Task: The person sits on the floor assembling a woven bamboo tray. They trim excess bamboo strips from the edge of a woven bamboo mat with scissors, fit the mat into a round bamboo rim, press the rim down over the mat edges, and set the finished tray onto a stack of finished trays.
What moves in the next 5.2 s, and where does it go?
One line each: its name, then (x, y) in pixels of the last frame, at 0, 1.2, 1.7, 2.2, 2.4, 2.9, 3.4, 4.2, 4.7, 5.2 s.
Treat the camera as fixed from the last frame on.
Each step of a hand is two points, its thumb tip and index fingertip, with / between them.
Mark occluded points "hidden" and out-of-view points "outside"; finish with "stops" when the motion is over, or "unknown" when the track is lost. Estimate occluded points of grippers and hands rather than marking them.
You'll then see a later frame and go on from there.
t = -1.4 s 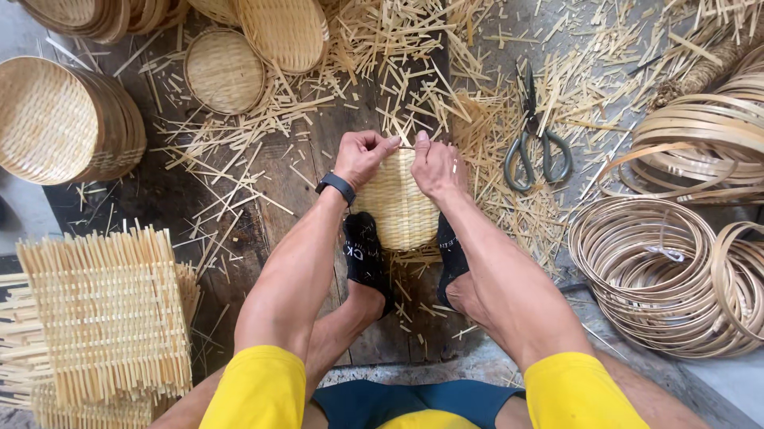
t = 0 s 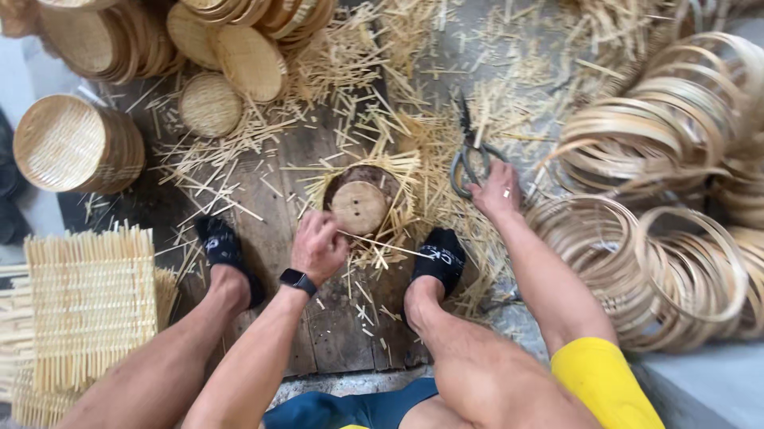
metal scissors: (472, 145) (432, 214) (433, 193) (430, 185) (419, 184) (428, 181) (428, 179) (426, 179) (429, 179) (421, 172)
left hand: (342, 232)/(342, 223) (379, 224)/(359, 170) (381, 227)/(370, 175) (371, 238)/(385, 185) (367, 243)/(393, 195) (382, 230)/(369, 177) (383, 228)/(358, 175) (371, 237)/(372, 180) (373, 237)/(383, 193) (387, 230)/(369, 178)
right hand: (465, 183)/(491, 161) (420, 231)/(444, 236) (448, 197)/(460, 191) (448, 194)/(461, 186) (445, 192)/(454, 184) (452, 188)/(459, 181) (450, 187)/(461, 178) (451, 183)/(458, 178) (446, 184)/(459, 175) (436, 187)/(455, 171)

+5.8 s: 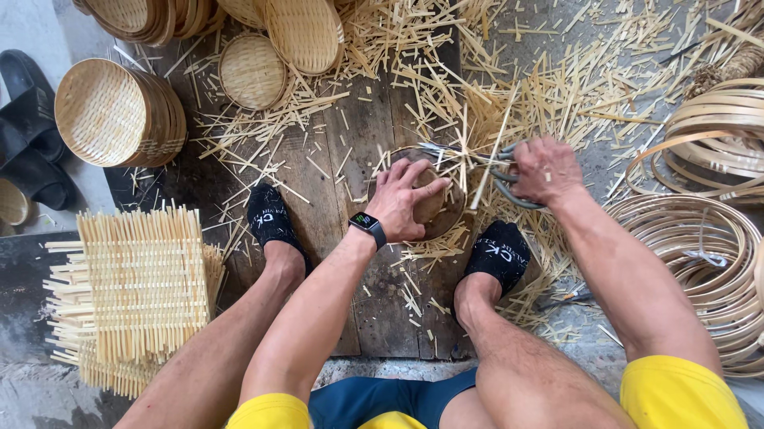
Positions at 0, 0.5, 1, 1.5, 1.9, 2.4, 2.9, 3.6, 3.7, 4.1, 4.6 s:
metal scissors: (483, 160) (565, 131) stops
round wooden mold: (424, 195) (425, 197) (434, 211) (433, 207) (432, 189) (436, 187) (442, 195) (482, 179) (500, 176) (505, 185) (439, 172)
round woven bamboo tray: hidden hidden (435, 211) (434, 207) (435, 191) (438, 189) (426, 168) (409, 178) (391, 175) (377, 166) (341, 110)
left hand: (417, 230)/(447, 182) (420, 161)/(396, 140) (443, 158)/(432, 153) (395, 193)/(387, 186) (390, 200)/(394, 202) (419, 213)/(412, 202) (413, 182)/(411, 158) (354, 137)/(377, 162) (323, 133)/(355, 144) (401, 181)/(384, 170) (339, 162)/(351, 147)
right hand: (517, 166)/(528, 155) (529, 176)/(557, 161) (463, 188)/(470, 182) (468, 210)/(470, 209) (474, 211)/(470, 209) (472, 202)/(468, 201) (443, 204)/(470, 158) (506, 184)/(493, 172) (523, 182)/(514, 169) (530, 193)/(525, 172) (471, 167)/(458, 154)

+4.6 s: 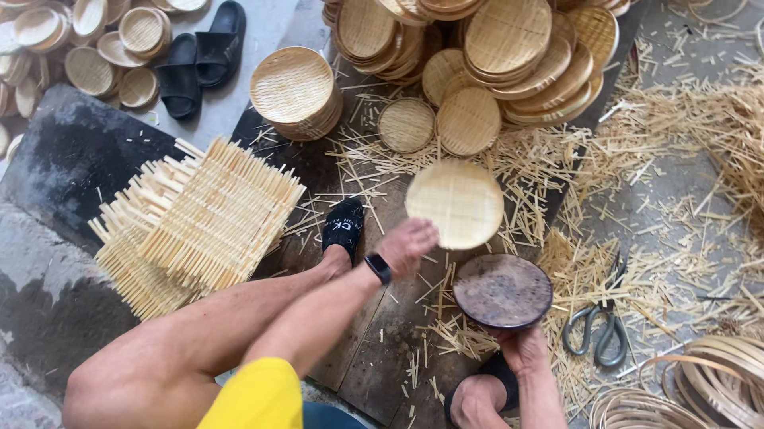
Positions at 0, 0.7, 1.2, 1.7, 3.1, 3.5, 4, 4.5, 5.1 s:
round wooden mold: (503, 291) (504, 302) (506, 302) (505, 301) (483, 268) (480, 272) (480, 272) hidden hidden
round woven bamboo tray: (455, 204) (294, 81) (294, 77) (293, 80) (289, 88) stops
square woven bamboo mat: (223, 216) (223, 216) (223, 216) (223, 216) (226, 210) (226, 206) (395, 185) (477, 276) (478, 281)
left hand: (424, 236)/(441, 231) (284, 127)/(297, 117) (288, 122)/(300, 113) (289, 132)/(296, 124) (263, 255)/(224, 208) (255, 259)/(235, 238) (342, 238)/(359, 225) (421, 323)/(444, 309) (439, 264)/(435, 250)
right hand: (522, 301)/(513, 285) (548, 325)/(524, 324) (552, 329)/(530, 326) (552, 324)/(530, 321) (497, 304)/(480, 310) (509, 315)/(492, 312) (544, 322)/(515, 311) (522, 300)/(525, 292) (515, 308)/(520, 300)

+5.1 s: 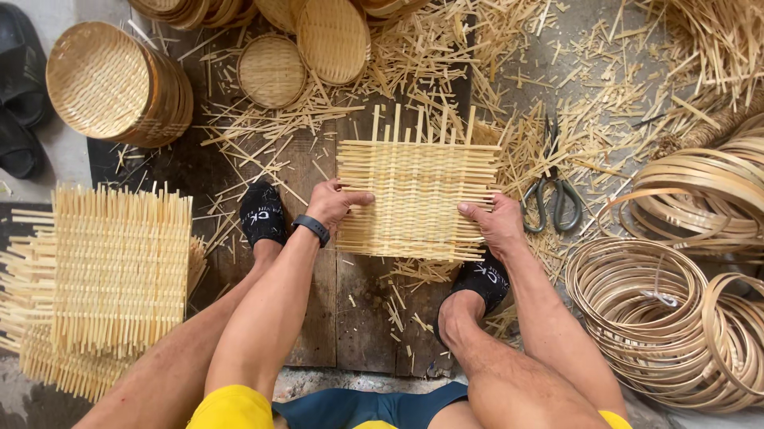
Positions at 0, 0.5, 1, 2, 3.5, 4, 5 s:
bamboo rim hoop: (740, 334) (740, 334) (749, 353) (524, 317) (429, 228) (411, 192) (414, 197)
left hand: (372, 197)/(364, 184) (364, 206)/(354, 193) (336, 156)/(279, 136) (487, 237)/(504, 243) (365, 144)/(348, 182) (365, 171)/(362, 165) (362, 182)/(363, 170)
right hand: (461, 207)/(465, 196) (587, 248)/(615, 242) (720, 354)/(725, 351) (545, 290)/(563, 243) (526, 145)/(524, 190) (465, 186)/(469, 177) (456, 193)/(460, 182)

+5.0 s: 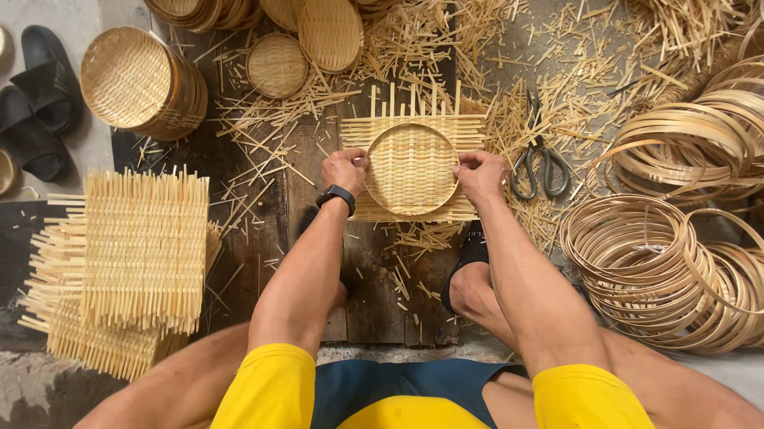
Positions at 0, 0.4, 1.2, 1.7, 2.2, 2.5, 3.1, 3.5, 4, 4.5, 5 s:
square woven bamboo mat: (412, 167) (412, 167) (412, 167) (412, 167) (426, 154) (414, 167) (416, 168) (423, 149) (424, 164) (415, 185) (398, 192)
bamboo rim hoop: (412, 169) (412, 170) (412, 171) (412, 171) (418, 171) (414, 171) (415, 169) (422, 161) (424, 176) (414, 186) (398, 192)
bamboo rim hoop: (728, 259) (728, 259) (728, 259) (728, 259) (728, 259) (728, 259) (728, 259) (728, 259) (728, 259) (728, 259) (739, 279)
left hand: (364, 160)/(364, 149) (372, 159)/(366, 151) (371, 159)/(365, 154) (375, 151)/(370, 144) (424, 121)/(421, 123) (423, 120)/(421, 123) (430, 151)/(420, 109) (417, 175)/(429, 157) (413, 193)/(420, 170) (410, 165)/(401, 145) (409, 161)/(394, 136)
right hand: (451, 163)/(454, 153) (454, 165)/(458, 156) (451, 162)/(456, 156) (425, 177)/(449, 134) (392, 205)/(385, 168) (415, 151)/(417, 129) (487, 95)/(483, 107) (602, 159)/(609, 158) (528, 177)/(534, 172) (516, 185)/(515, 183) (692, 299)/(724, 295)

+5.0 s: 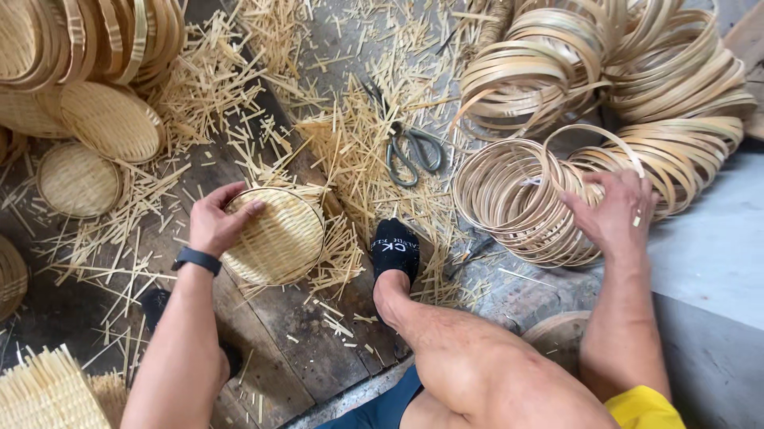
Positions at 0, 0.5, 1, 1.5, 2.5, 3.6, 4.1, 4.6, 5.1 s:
square woven bamboo mat: (272, 236) (262, 222) stops
bamboo rim hoop: (272, 236) (260, 226) (260, 226) (260, 226) (260, 226) hidden hidden hidden hidden
bamboo rim hoop: (593, 169) (366, 196) (259, 227) (217, 206) (189, 209) (264, 219) stops
left hand: (267, 201)/(243, 179) (194, 159)/(248, 153) (160, 202)/(192, 213) (121, 189)/(147, 218) (96, 198)/(146, 196) (216, 217)/(210, 212) (216, 218)/(208, 215) (225, 217)/(220, 216) (239, 168)/(235, 157)
right hand: (570, 201)/(590, 187) (494, 230)/(462, 231) (285, 127)/(305, 165) (259, 246)/(247, 207) (233, 145)/(236, 155) (303, 184)/(304, 174) stops

